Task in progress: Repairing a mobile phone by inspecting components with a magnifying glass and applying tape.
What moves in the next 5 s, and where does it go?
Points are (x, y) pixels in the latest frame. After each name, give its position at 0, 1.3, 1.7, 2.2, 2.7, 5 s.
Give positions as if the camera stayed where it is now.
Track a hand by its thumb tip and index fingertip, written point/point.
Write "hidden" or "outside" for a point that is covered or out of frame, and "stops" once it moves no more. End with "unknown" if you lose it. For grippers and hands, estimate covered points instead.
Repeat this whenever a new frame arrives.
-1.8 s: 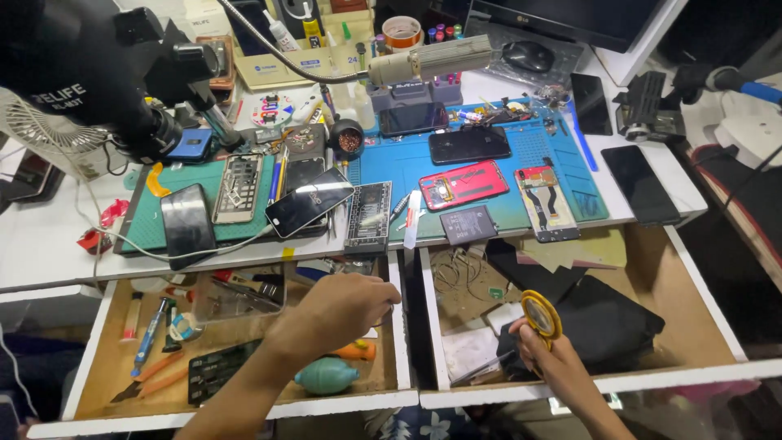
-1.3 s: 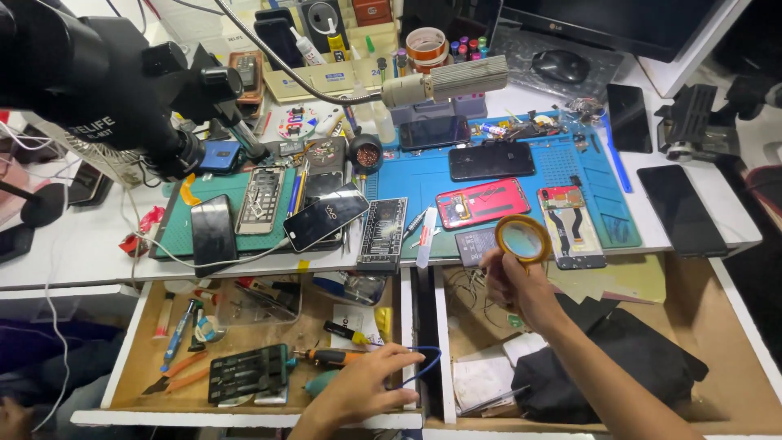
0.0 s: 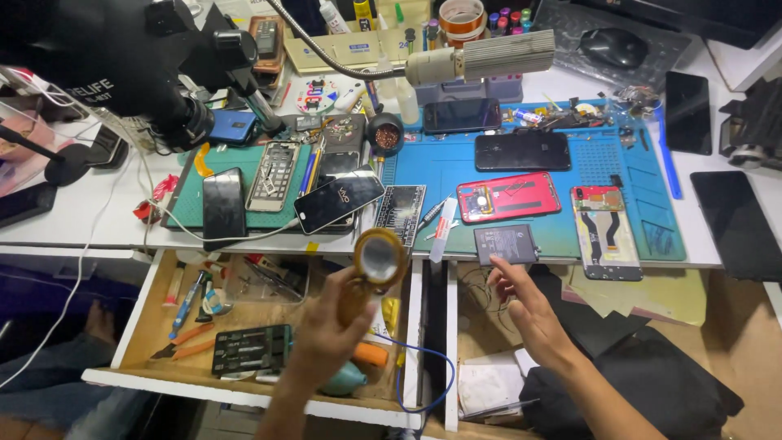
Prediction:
blue cable with yellow plugs and narrow black circuit board: (437, 356) (477, 322) (442, 319) (398, 275) (477, 281) (436, 343)
left hand: (375, 306)/(367, 276) (397, 337)/(408, 329) (353, 313)/(353, 306) (246, 284)/(237, 275) (389, 364)/(390, 360) (516, 426)/(521, 432)
right hand: (514, 302)/(492, 261) (488, 321)/(466, 327) (501, 309)/(485, 315) (533, 307)/(516, 281) (575, 284)/(552, 236) unknown

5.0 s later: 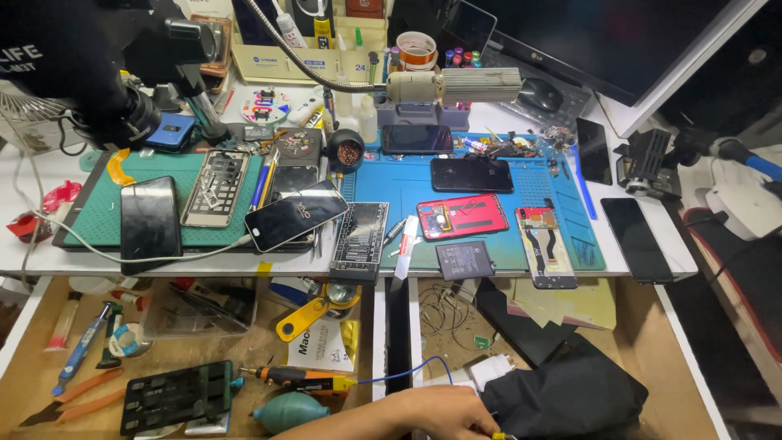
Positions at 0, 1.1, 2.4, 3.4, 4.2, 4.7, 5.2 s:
blue cable with yellow plugs and narrow black circuit board: (422, 364) (459, 362) (353, 312) (284, 345) (273, 343) (273, 343) (269, 332)
left hand: outside (473, 333)/(469, 356) (249, 338)/(255, 328) (385, 374)/(387, 364) (399, 283)/(337, 240) (298, 332)/(289, 322) (206, 359)/(199, 362)

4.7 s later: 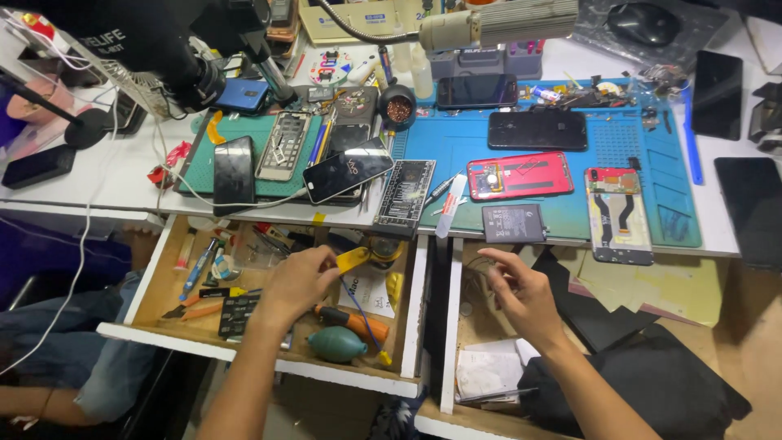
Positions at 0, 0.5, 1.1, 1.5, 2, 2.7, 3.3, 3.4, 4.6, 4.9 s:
yellow magnifying glass: (370, 254) (370, 254) (370, 254) (370, 254) (370, 254) (370, 254) (370, 254) (372, 262) (474, 232) (488, 228)
blue cable with yellow plugs and narrow black circuit board: (351, 297) (324, 271) (306, 272) (371, 311) (507, 380) (496, 366) (517, 364) (520, 363) (529, 357) (562, 335)
left hand: (340, 272)/(335, 263) (277, 287)/(273, 289) (235, 288)/(244, 278) (323, 298)/(327, 296) (502, 356)/(498, 359) (455, 301)/(461, 280) (359, 273)/(353, 247) (357, 274)/(353, 247) (478, 244)/(462, 226) (508, 248)/(493, 232)
right hand: (493, 273)/(482, 252) (489, 275)/(477, 259) (492, 276)/(478, 259) (480, 285)/(459, 281) (507, 270)/(483, 294) (488, 287)/(471, 317) (491, 275)/(471, 266) (496, 273)/(477, 258) (513, 265)/(506, 248) (545, 250)/(548, 231)

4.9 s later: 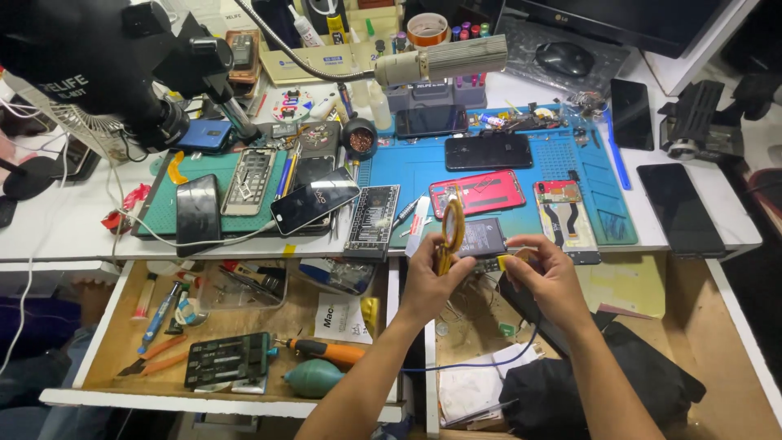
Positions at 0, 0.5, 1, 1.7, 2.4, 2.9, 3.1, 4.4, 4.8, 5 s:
yellow magnifying glass: (451, 236) (417, 230) (426, 221) (457, 213) (471, 213) (490, 220) (490, 220) (469, 250) (459, 250) (458, 250)
blue cable with yellow plugs and narrow black circuit board: (532, 337) (480, 329) (505, 282) (527, 272) (528, 268) (536, 260) (537, 260) (482, 339) (492, 285) (495, 280)
left hand: (473, 261)/(458, 248) (451, 254)/(436, 252) (444, 252)/(435, 247) (452, 249)/(434, 216) (465, 264)/(461, 237) (475, 274)/(477, 248) (475, 273)/(478, 248) (475, 296)/(462, 287) (465, 295)/(448, 286) (466, 294)/(448, 285)
right hand: (506, 260)/(507, 242) (485, 282)/(471, 313) (516, 254)/(479, 273) (522, 252)/(485, 263) (518, 251)/(488, 252) (530, 248)/(499, 248) (530, 251)/(499, 250) (468, 329)/(471, 349) (563, 253)/(506, 281) (532, 260)/(496, 269)

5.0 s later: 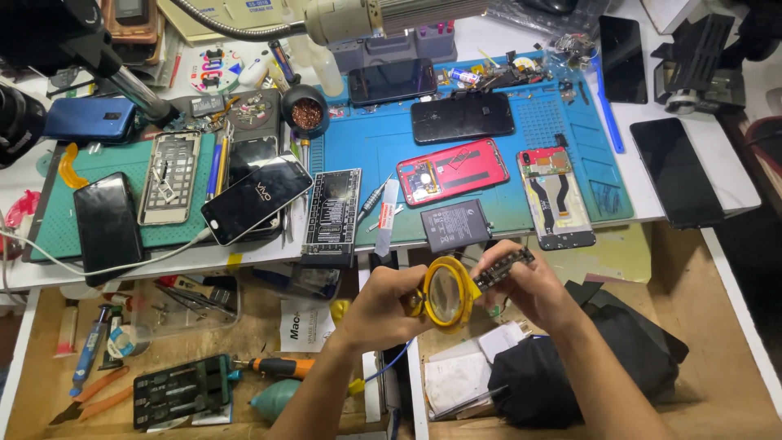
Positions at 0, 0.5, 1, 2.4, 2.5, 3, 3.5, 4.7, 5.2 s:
yellow magnifying glass: (441, 295) (411, 258) (412, 244) (461, 282) (462, 281) (466, 283) (465, 283) (466, 292) (467, 296)
blue cable with yellow plugs and narrow black circuit board: (481, 282) (444, 280) (448, 265) (443, 260) (443, 259) (444, 261) (444, 261) (447, 269) (446, 267)
left hand: (450, 314)/(429, 308) (428, 278)/(412, 271) (416, 274)/(400, 223) (437, 295)/(445, 272) (437, 295)/(445, 272) (441, 296)/(448, 275) (440, 297)/(447, 275) (443, 300)/(447, 277) (448, 305)/(444, 281)
right hand: (525, 259)/(481, 266) (502, 247)/(450, 262) (505, 241)/(456, 251) (522, 233)/(466, 246) (522, 233)/(467, 245) (521, 234)/(464, 248) (522, 234)/(464, 249) (520, 242)/(466, 257) (517, 244)/(464, 259)

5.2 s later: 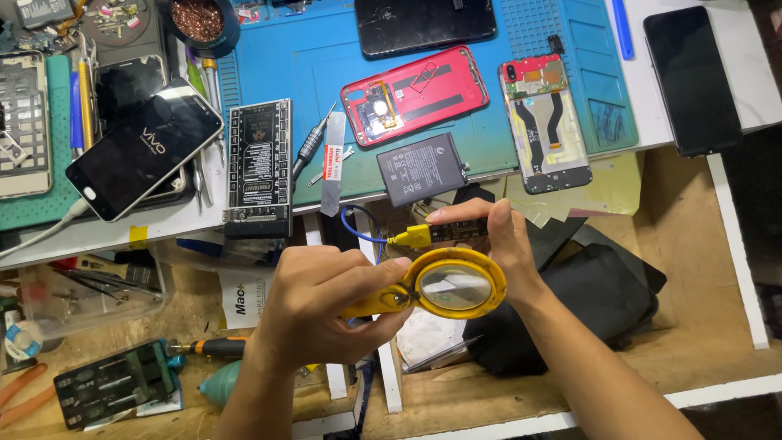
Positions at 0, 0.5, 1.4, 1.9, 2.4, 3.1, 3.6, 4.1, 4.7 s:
yellow magnifying glass: (437, 287) (438, 289) (383, 226) (397, 239) (393, 232) (389, 229) (389, 232) (392, 228) (386, 226)
blue cable with yellow plugs and narrow black circuit board: (411, 237) (411, 238) (403, 263) (453, 236) (450, 227) (444, 221) (445, 223) (449, 219) (341, 345)
opened phone with red top and exposed flex cables: (544, 123) (544, 123) (544, 123) (544, 123) (544, 123) (544, 123) (550, 135) (544, 142) (578, 127)
left hand: (412, 299)/(405, 270) (411, 300)/(405, 273) (388, 257)/(366, 244) (397, 268)/(376, 255) (390, 260)/(370, 248) (385, 258)/(370, 246) (382, 260)/(365, 253) (385, 261)/(355, 249) (382, 257)/(350, 248)
right hand: (503, 204)/(434, 222) (501, 203)/(435, 222) (457, 224)/(404, 248) (500, 196)/(430, 207) (571, 146)/(601, 110) (517, 179)/(594, 103) (523, 185)/(614, 108) (568, 154)/(627, 110) (596, 143)/(614, 114)

